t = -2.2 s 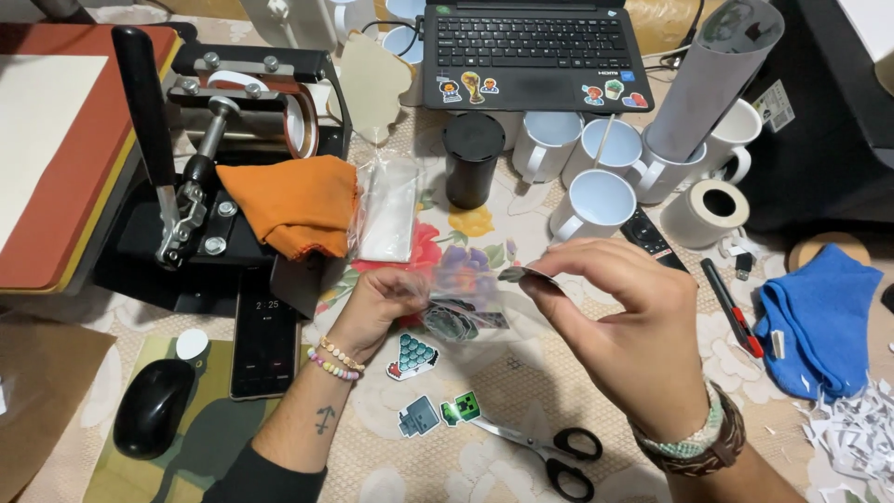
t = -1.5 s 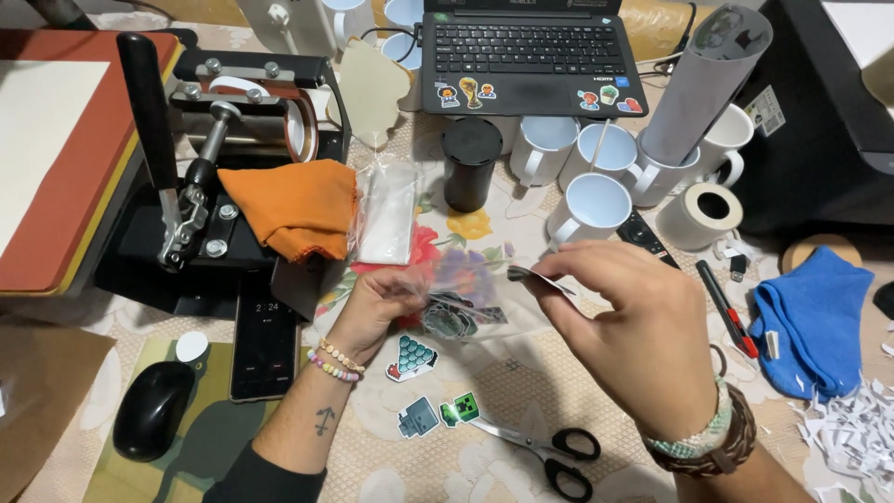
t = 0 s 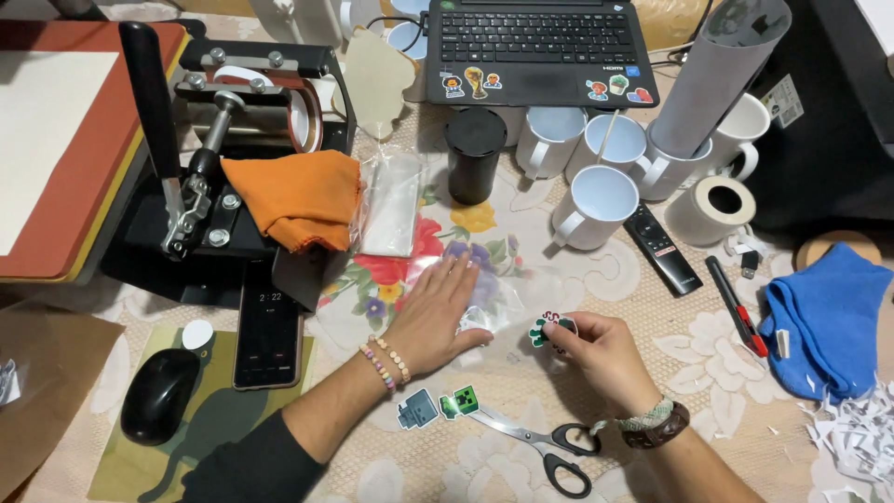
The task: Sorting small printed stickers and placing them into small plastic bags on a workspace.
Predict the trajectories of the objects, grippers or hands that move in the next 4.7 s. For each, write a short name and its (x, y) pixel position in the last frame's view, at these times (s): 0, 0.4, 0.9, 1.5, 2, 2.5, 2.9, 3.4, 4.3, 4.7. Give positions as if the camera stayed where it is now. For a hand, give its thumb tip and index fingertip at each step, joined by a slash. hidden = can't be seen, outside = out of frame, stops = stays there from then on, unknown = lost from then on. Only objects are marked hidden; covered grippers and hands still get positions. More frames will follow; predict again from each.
clear plastic sticker bag: (482, 300) (498, 320) (484, 290) (497, 303) (480, 301) (489, 281) (487, 283) (491, 284) (502, 301) (495, 313)
small stack of cut stickers: (550, 330) (570, 301) (558, 311) (546, 320) (478, 308) (477, 286) (477, 289) (475, 288) hidden hidden
teal triangular sticker: (411, 349) (411, 349) (411, 349) (411, 349) (411, 349) (415, 345) (420, 403) (446, 390) (566, 318) (528, 312)
gray block character sticker: (416, 408) (416, 408) (416, 408) (416, 408) (416, 408) (416, 408) (416, 408) (437, 397) (560, 320) hidden
green creeper sticker: (458, 402) (458, 402) (458, 402) (458, 402) (458, 402) (459, 404) (459, 405) (460, 407) (544, 301) hidden
left hand: (494, 336)/(474, 270) (496, 348)/(488, 272) (565, 310)/(520, 317) (546, 319)/(540, 323) (506, 280)/(498, 282) (494, 270)/(489, 271) (492, 265)/(488, 269) (489, 265)/(486, 268) (512, 298)/(503, 299) (510, 295)/(502, 296)
right hand: (539, 329)/(540, 326) (566, 299)/(557, 295) (562, 305)/(549, 288) (548, 319)/(529, 299) (504, 279)/(503, 270) (410, 361)/(427, 332) (426, 415)/(426, 393) (449, 404)/(454, 378) (550, 327)/(554, 299) (483, 294)/(480, 292)

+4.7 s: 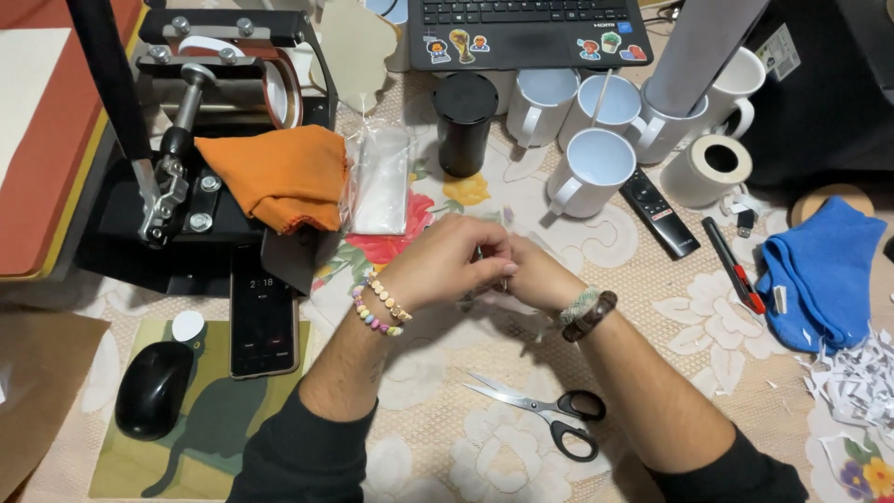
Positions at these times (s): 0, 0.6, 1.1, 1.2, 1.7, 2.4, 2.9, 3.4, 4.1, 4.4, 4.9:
clear plastic sticker bag: (496, 286) (497, 285) (477, 277) (472, 276) (472, 284) (469, 296) (475, 295) (472, 291) (466, 280) stops
teal triangular sticker: (529, 283) (475, 278) (435, 275) (431, 275) (409, 273) (401, 277) (403, 274) hidden hidden hidden (430, 244)
left hand: (511, 266)/(503, 268) (520, 267)/(518, 267) (449, 308)/(430, 249) (467, 345)/(455, 278) (561, 280)/(555, 267) (562, 271)/(553, 283) (560, 267)/(554, 237) (483, 315)/(447, 247) (484, 330)/(452, 253) (486, 343)/(450, 253) (490, 343)/(454, 256)
right hand: (482, 268)/(479, 266) (426, 257)/(431, 232) (459, 290)/(443, 267) (456, 299)/(436, 274) (452, 296)/(429, 266) (453, 313)/(431, 274) (439, 317)/(420, 270) (444, 302)/(455, 247) (453, 275)/(458, 232) (471, 289)/(460, 243) (468, 292)/(460, 248)

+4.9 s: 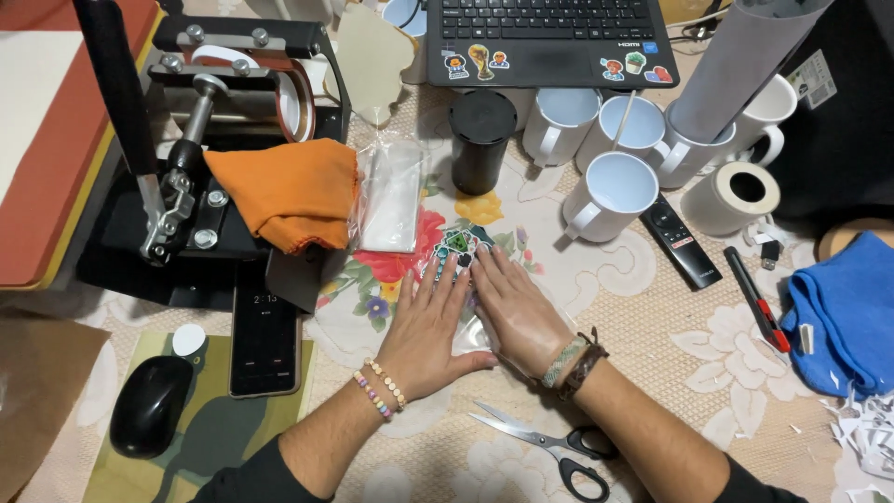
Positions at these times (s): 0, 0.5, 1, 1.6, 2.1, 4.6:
clear plastic sticker bag: (482, 300) (513, 301) (489, 255) (489, 233) stops
teal triangular sticker: (443, 261) hidden hidden hidden (438, 234) (438, 234)
left hand: (502, 367)/(467, 274) (493, 289)/(508, 245) (500, 258)/(467, 208) (511, 225)/(465, 183) (443, 427)/(437, 346) (453, 401)/(440, 341)
right hand: (480, 312)/(474, 266) (594, 300)/(582, 297) (582, 306)/(574, 296) (580, 306)/(572, 296) (624, 386)/(619, 342) unknown

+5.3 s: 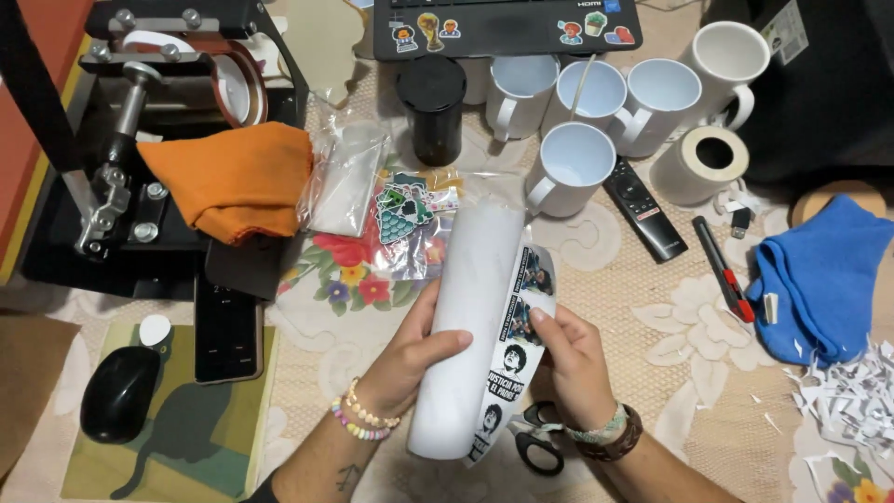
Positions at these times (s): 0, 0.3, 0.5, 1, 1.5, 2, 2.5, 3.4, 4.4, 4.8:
rolled printed sticker sheet: (475, 333) (478, 319) (481, 319) (496, 300) (485, 291) (475, 282) (468, 281) (438, 237) (466, 260) (516, 260)
black-handled scissors: (528, 430) (528, 430) (528, 430) (528, 430) (528, 430) (528, 430) (528, 430) (592, 363) (617, 257) (647, 256)
left hand: (471, 335)/(470, 273) (466, 325)/(467, 267) (470, 327)/(459, 263) (500, 347)/(459, 258) (465, 343)/(502, 287) (440, 333)/(395, 228) (455, 332)/(409, 238) (441, 284)/(351, 197) (456, 323)/(415, 216) (455, 312)/(437, 224)
right hand: (533, 310)/(510, 302) (532, 313)/(561, 283) (533, 315)/(552, 287) (501, 338)/(523, 286) (492, 349)/(538, 279) (521, 331)/(569, 253) (516, 371)/(529, 314) (536, 405)/(552, 349) (559, 275)/(580, 252) (585, 276)/(590, 236)

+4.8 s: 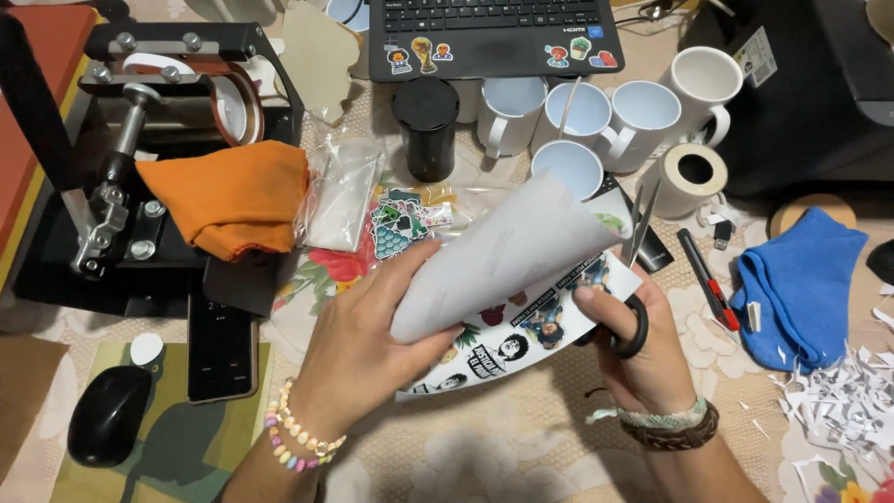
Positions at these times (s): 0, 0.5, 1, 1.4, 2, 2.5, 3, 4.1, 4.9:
rolled printed sticker sheet: (510, 279) (517, 256) (521, 292) (501, 275) (468, 263) (505, 282) (506, 282) (511, 251) (548, 276)
black-handled scissors: (631, 272) (652, 301) (553, 370) (525, 356) (536, 351) (502, 420) (527, 330) (614, 293) (687, 320)
left hand: (451, 330)/(433, 245) (445, 296)/(465, 266) (459, 320)/(465, 320) (487, 299)/(489, 313) (496, 318)/(476, 306) (455, 348)/(473, 334) (459, 334)/(484, 272) (427, 326)/(443, 280) (430, 341)/(437, 278)
right hand: (574, 293)/(579, 254) (587, 326)/(602, 273) (533, 343)/(549, 315) (510, 326)/(520, 308) (500, 356)/(530, 329) (499, 397)/(491, 393) (495, 356)/(541, 310) (564, 312)/(624, 255) (628, 337)/(675, 292)

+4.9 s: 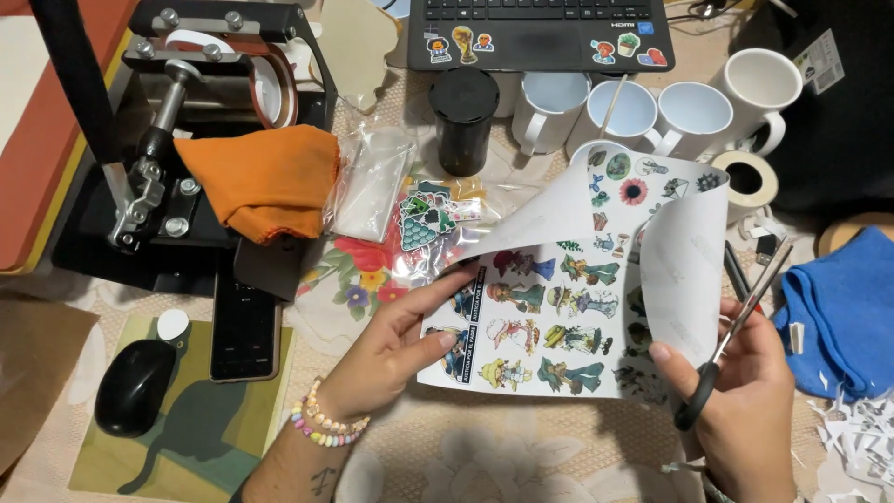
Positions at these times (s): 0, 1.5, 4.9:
rolled printed sticker sheet: (580, 279) (553, 254) (601, 284)
black-handled scissors: (726, 335) (593, 421) (571, 445)
left hand: (455, 337)/(465, 274) (485, 341)/(545, 296) (523, 382)/(576, 365)
right hand: (659, 348)/(712, 304) (541, 463)/(553, 417) (586, 485)/(552, 488)

